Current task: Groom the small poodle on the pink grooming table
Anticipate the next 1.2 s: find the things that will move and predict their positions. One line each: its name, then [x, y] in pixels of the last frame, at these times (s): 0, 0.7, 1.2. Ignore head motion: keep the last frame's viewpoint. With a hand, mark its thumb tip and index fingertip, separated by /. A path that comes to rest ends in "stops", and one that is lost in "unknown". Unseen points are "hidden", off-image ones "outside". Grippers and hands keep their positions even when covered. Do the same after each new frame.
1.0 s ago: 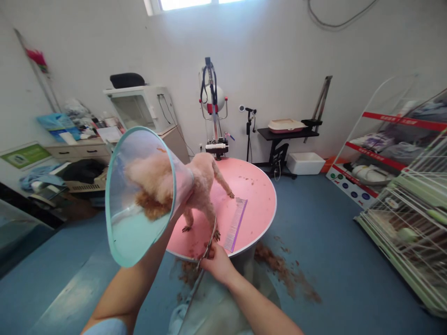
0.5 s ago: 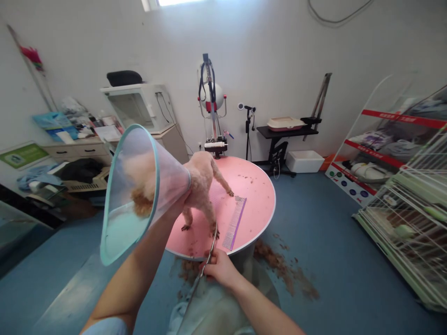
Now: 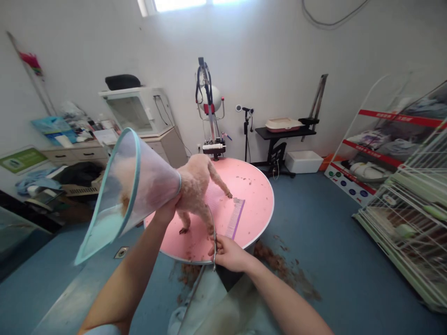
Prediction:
curved steel grooming scissors: [215, 244] [209, 238] [202, 234]
right hand: [210, 263]/[207, 241] [202, 261]/[201, 247] [188, 261]/[191, 246]

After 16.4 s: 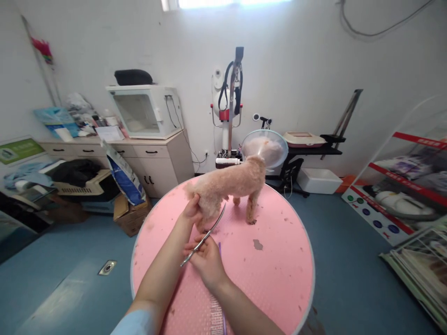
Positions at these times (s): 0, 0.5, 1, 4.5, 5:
curved steel grooming scissors: [207, 235] [223, 318] outside outside outside
purple metal comb: [219, 300] [227, 280] [256, 312] outside outside
right hand: [187, 255]/[198, 242] [240, 320]/[239, 306] [282, 333]/outside [300, 328]/[295, 332] outside

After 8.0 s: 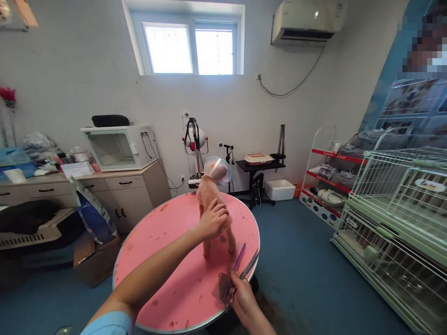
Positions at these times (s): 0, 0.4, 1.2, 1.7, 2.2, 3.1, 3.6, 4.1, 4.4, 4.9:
curved steel grooming scissors: [244, 272] [244, 231] [247, 225] [258, 239] [235, 251] [239, 245] [245, 243] [240, 237] [237, 234] [233, 231]
purple metal comb: [231, 273] [218, 286] stops
left hand: [225, 223]/[228, 218] [228, 229]/[227, 226] [230, 231]/[234, 228] [241, 229]/[239, 231] [240, 221]/[242, 226] [238, 222]/[238, 228] [237, 224]/[236, 230] [235, 215]/[236, 222] stops
right hand: [231, 267]/[228, 273] [237, 222]/[226, 224] [234, 220]/[235, 234] [250, 226]/[252, 242] [224, 267]/[228, 249] [239, 261]/[233, 248] [250, 257]/[241, 247] unknown

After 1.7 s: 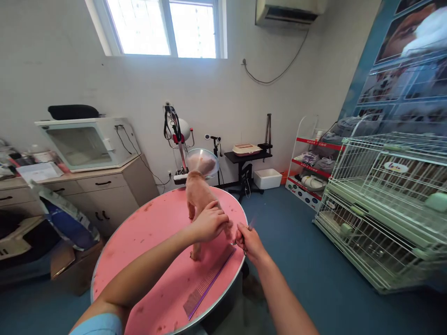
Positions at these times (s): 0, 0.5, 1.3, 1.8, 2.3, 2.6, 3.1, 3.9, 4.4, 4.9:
curved steel grooming scissors: [246, 233] [223, 247] [227, 240] [233, 238] [228, 232] [225, 229] [221, 226] [222, 245] [212, 245] [196, 239]
left hand: [228, 224]/[227, 226] [227, 217]/[229, 222] [224, 218]/[225, 224] [223, 220]/[223, 226] [221, 211]/[223, 218] [221, 210]/[222, 218] [220, 209]/[222, 217] [208, 193]/[211, 198] [212, 191]/[215, 197] [214, 192]/[217, 198]
right hand: [237, 221]/[239, 236] [212, 264]/[216, 246] [227, 257]/[221, 244] [238, 251]/[229, 242] unknown

